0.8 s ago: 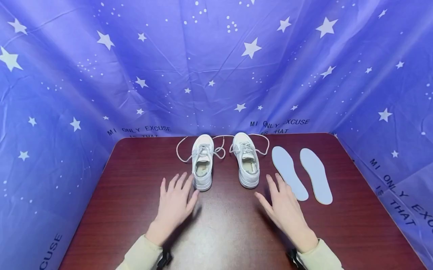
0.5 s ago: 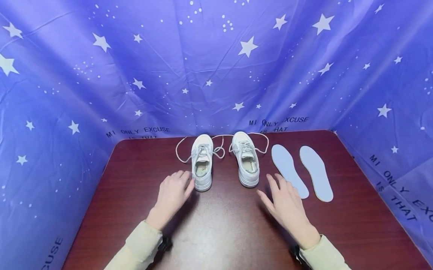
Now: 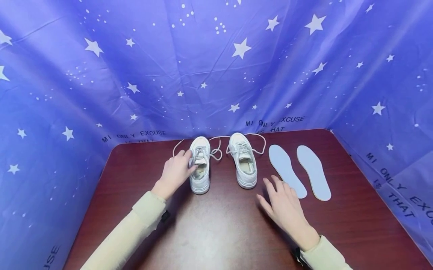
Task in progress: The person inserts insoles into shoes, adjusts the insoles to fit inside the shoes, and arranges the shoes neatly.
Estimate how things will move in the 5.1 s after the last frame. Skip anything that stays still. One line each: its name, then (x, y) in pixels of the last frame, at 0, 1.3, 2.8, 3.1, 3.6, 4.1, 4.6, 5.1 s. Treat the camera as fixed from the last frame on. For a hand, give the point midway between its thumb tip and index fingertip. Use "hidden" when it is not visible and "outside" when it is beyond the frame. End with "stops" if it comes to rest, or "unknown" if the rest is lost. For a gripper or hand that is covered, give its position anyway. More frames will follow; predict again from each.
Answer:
white lace-up sneaker: (200, 164) (201, 164) (208, 181) (211, 188) (215, 196) (217, 205) (219, 204) (221, 203)
left hand: (198, 163) (199, 159) (202, 174) (205, 180) (209, 189) (215, 197) (216, 197) (221, 199)

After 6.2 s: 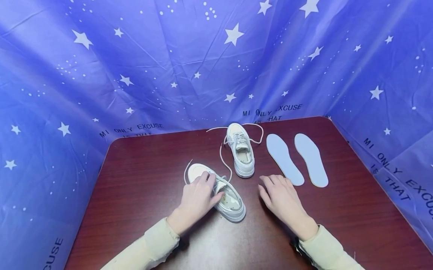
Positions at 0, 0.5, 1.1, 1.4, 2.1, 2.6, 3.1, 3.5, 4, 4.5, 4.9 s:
left hand: (223, 189) (221, 190) (221, 191) (220, 189) (214, 183) (209, 177) (218, 185) (216, 185) (213, 181) (217, 177) (219, 179)

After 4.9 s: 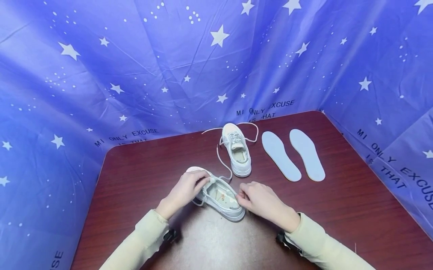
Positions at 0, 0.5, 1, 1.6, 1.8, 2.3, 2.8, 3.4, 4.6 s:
left hand: (215, 180) (208, 181) (211, 182) (216, 183) (214, 181) (207, 180) (202, 180) stops
right hand: (249, 198) (255, 199) (254, 200) (252, 196) (255, 196) (265, 188) (284, 155) stops

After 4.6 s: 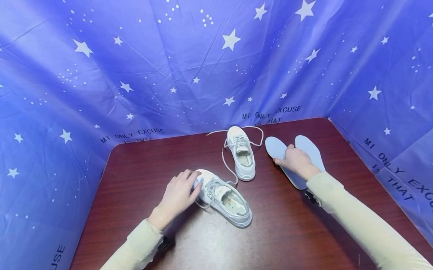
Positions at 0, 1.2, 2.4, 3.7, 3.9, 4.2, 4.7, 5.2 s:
pale blue insole: (286, 163) (278, 170) (268, 189) (268, 191) (268, 191) (270, 192) (269, 192) (265, 198)
left hand: (206, 179) (203, 180) (225, 190) (222, 193) (221, 191) (219, 188) stops
right hand: (289, 157) (283, 166) (271, 186) (270, 189) (271, 189) (271, 189) (271, 189) (269, 200)

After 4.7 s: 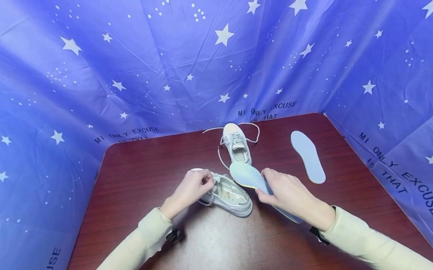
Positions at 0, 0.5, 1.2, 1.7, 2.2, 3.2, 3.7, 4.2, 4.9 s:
pale blue insole: (265, 189) (261, 195) (253, 196) (250, 195) (247, 193) (245, 196) (244, 197) (242, 193) (238, 193)
right hand: (267, 186) (266, 197) (255, 197) (253, 196) (249, 194) (249, 200) (256, 201) (254, 197) (253, 195)

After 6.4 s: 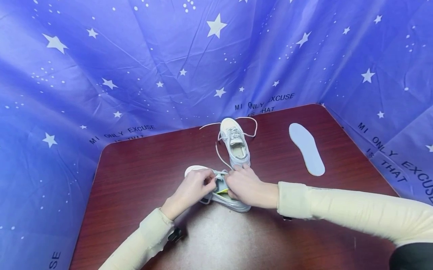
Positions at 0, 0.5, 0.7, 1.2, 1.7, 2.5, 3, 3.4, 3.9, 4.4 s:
right hand: (236, 188) (236, 191) (240, 192) (245, 193) (243, 189) (238, 188) (238, 189) (244, 192) (244, 191) (240, 192)

